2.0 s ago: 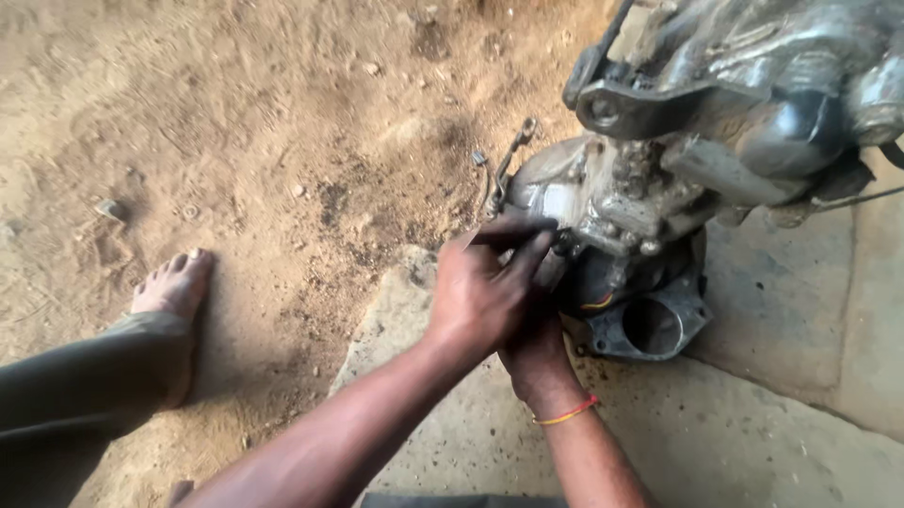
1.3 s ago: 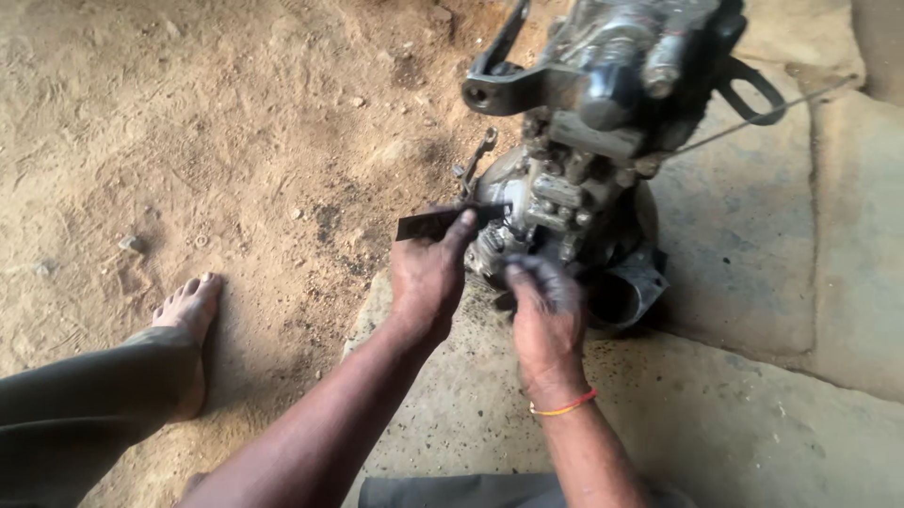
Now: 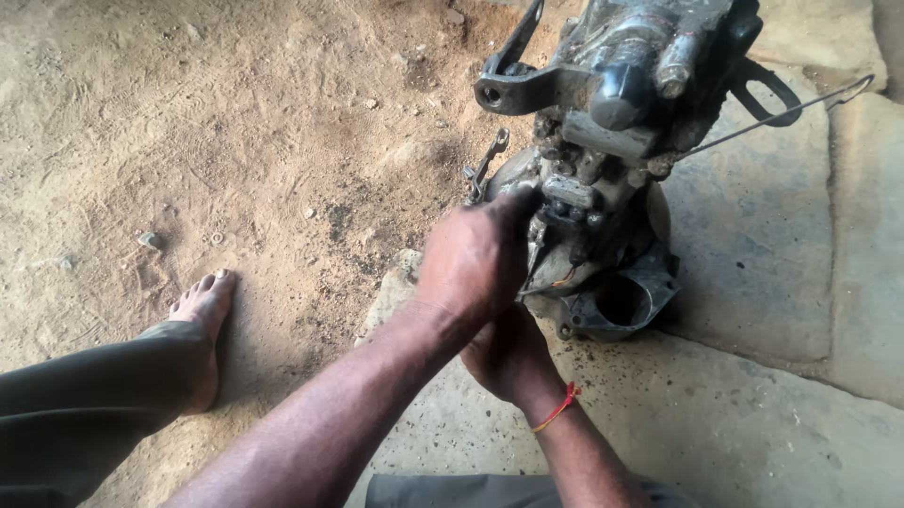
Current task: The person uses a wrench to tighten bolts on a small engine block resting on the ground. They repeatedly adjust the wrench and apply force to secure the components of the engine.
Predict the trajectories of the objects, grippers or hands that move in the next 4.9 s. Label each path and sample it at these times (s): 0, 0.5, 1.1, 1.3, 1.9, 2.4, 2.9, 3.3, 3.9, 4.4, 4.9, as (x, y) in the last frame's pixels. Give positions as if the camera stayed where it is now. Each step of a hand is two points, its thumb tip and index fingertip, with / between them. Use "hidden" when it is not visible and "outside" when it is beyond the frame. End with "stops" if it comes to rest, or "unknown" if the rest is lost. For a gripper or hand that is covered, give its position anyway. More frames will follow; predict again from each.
flat dark metal blade tool: hidden hidden (520, 232) (540, 220) (520, 194) (524, 193) (529, 192) (533, 192) (570, 252) (554, 207) (545, 227)
left hand: (519, 220)/(538, 195) (523, 217)/(543, 199) (532, 240)/(547, 221) (553, 222)/(558, 204) (520, 211)/(527, 188) (562, 240)/(568, 223) (552, 250)/(568, 221) (530, 201)/(525, 185) (570, 248)/(568, 241) (555, 224)/(553, 207) (536, 243)/(536, 238)
right hand: (460, 326)/(465, 321) (465, 324)/(465, 321) (462, 326)/(460, 299) (447, 333)/(451, 308) (447, 334)/(456, 286) (444, 333)/(455, 289) (506, 275)/(492, 269) (496, 309)/(497, 298) (503, 328)/(518, 299) (498, 303)/(493, 292) (577, 266)/(545, 257)

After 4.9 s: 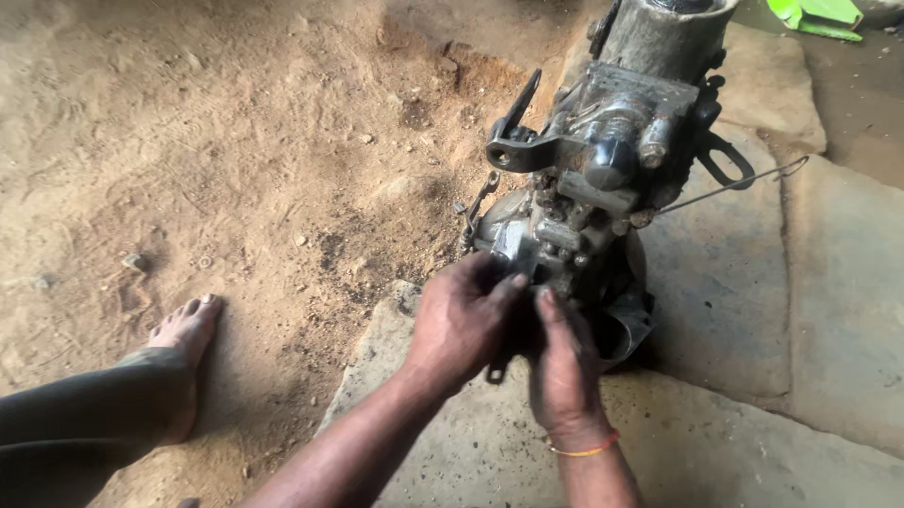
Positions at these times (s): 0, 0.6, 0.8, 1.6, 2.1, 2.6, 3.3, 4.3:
flat dark metal blade tool: (523, 264) (541, 255) (571, 253) (617, 266) (605, 273) (610, 261) (620, 266) (594, 277)
left hand: (514, 278)/(514, 273) (555, 260)/(550, 266) (564, 249)/(562, 261) (501, 323)/(471, 275) (545, 308)/(519, 238) (531, 280)/(502, 248) (506, 271)/(505, 252) (513, 278)/(504, 255)
right hand: (550, 300)/(522, 291) (547, 298)/(535, 304) (570, 295)/(556, 302) (628, 301)/(634, 287) (630, 298)/(636, 285) (635, 281)/(640, 265) (668, 298)/(647, 267) (615, 292)/(614, 277)

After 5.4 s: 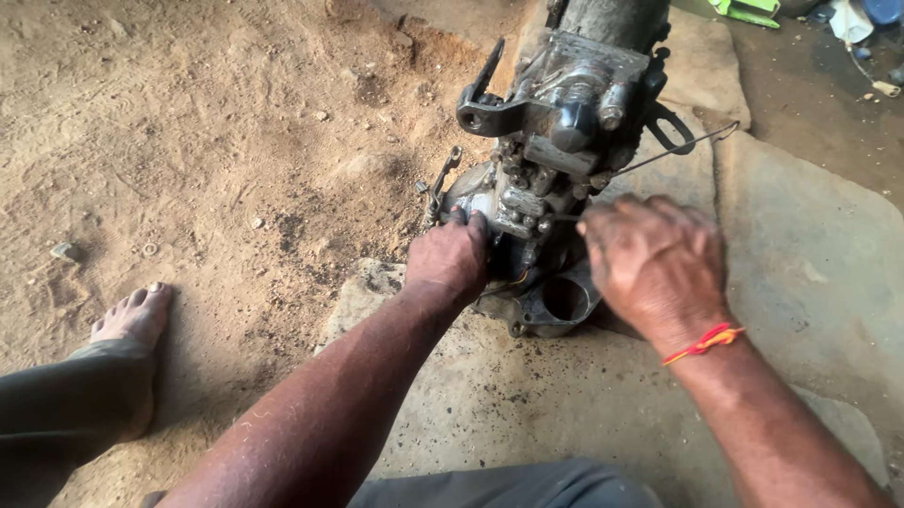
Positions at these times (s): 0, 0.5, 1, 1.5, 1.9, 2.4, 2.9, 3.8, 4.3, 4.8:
flat dark metal blade tool: (568, 219) (564, 234) (545, 239) (533, 251) (531, 247) (537, 249) (556, 262) (564, 241) (562, 238) (562, 232)
left hand: (472, 247)/(468, 225) (479, 253)/(471, 225) (476, 238)/(471, 225) (486, 257)/(472, 231) (491, 257)/(472, 228) (494, 260)/(473, 229) (483, 264)/(461, 235) (493, 265)/(467, 235) (494, 265)/(469, 233) (480, 249)/(471, 224)
right hand: (587, 232)/(594, 228) (585, 241)/(595, 246) (550, 253)/(525, 259) (528, 262)/(522, 265) (526, 258)/(516, 269) (538, 262)/(528, 269) (544, 274)/(552, 270) (559, 249)/(563, 242) (567, 236)/(571, 234) (566, 238)/(570, 240)

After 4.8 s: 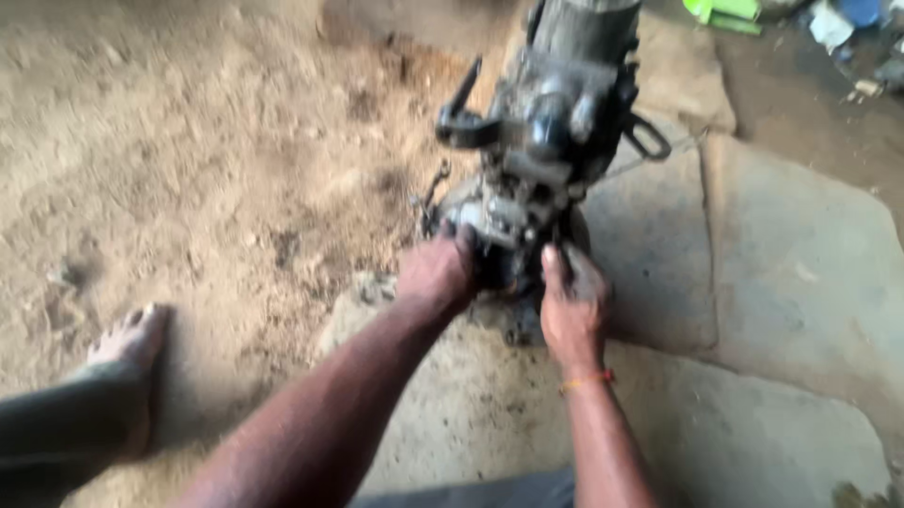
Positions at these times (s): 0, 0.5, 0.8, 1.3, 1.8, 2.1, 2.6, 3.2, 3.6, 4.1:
flat dark metal blade tool: (555, 237) (542, 245) (503, 246) (539, 246) (519, 229) (511, 229) (513, 227) (517, 234) (516, 221) (519, 223)
right hand: (559, 244)/(564, 245) (543, 260)/(548, 251) (502, 260)/(512, 239) (536, 260)/(550, 253) (528, 244)/(540, 253) (510, 241)/(527, 246) (508, 235)/(524, 237) (515, 241)/(529, 243) (524, 225)/(533, 227) (518, 220)/(541, 232)

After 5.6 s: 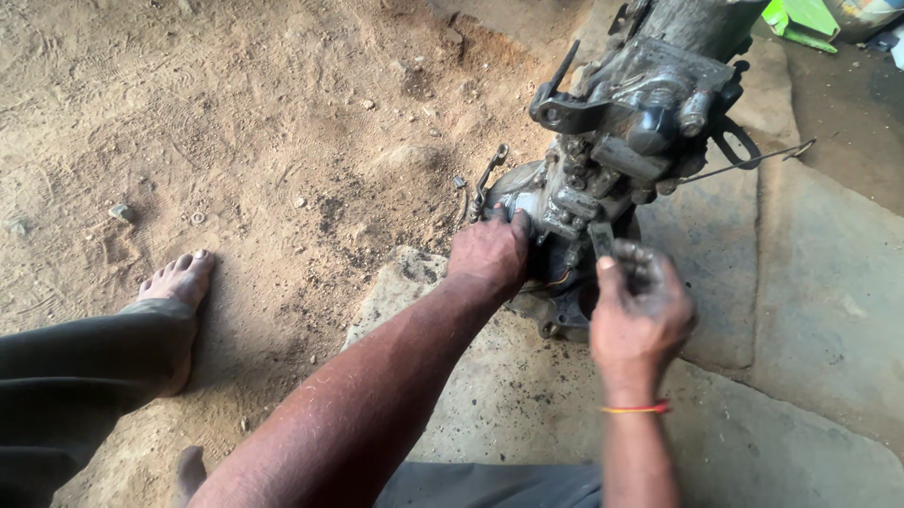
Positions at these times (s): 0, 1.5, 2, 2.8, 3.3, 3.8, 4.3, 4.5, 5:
flat dark metal blade tool: (603, 244) (596, 242) (578, 251) (556, 263) (565, 247) (558, 241) (576, 244) (571, 249) (556, 252)
left hand: (512, 241)/(510, 224) (518, 246)/(510, 225) (525, 250)/(519, 234) (523, 246)/(516, 220) (528, 255)/(515, 228) (515, 247)/(511, 227) (519, 249)/(510, 227) stops
right hand: (605, 262)/(615, 252) (606, 261)/(608, 245) (607, 263)/(604, 258) (547, 283)/(568, 269) (565, 272)/(578, 256) (561, 262)/(570, 250) (578, 267)/(584, 254) (580, 275)/(580, 263) (576, 260)/(579, 247)

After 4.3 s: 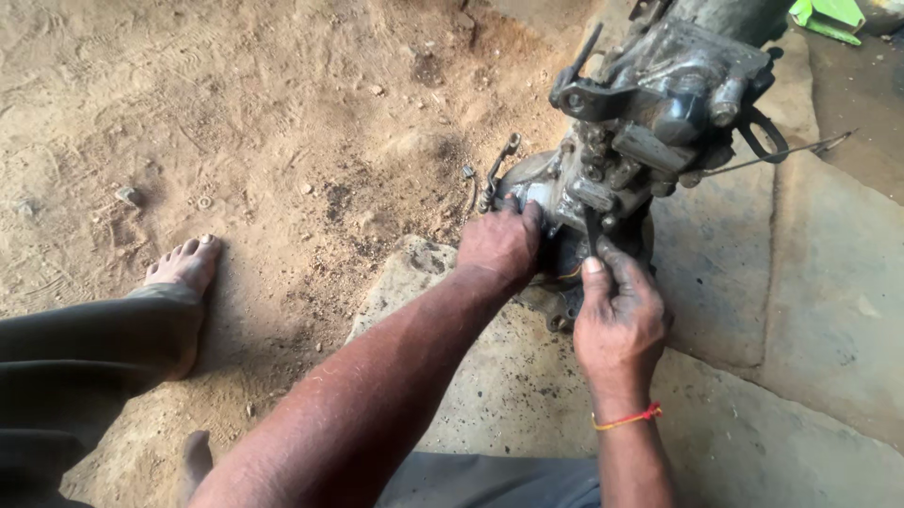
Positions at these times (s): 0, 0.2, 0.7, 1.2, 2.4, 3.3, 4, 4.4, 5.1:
flat dark metal blade tool: (590, 236) (585, 240) (569, 243) (588, 232) (579, 233) (591, 225) (593, 228) (602, 237) (620, 234)
right hand: (593, 259)/(599, 246) (594, 267)/(593, 255) (590, 252)/(594, 239) (596, 248)/(602, 233) (580, 253)/(594, 236) (608, 249)/(613, 233) (614, 257)/(616, 238) (613, 251)/(616, 232) (617, 253)/(621, 232)

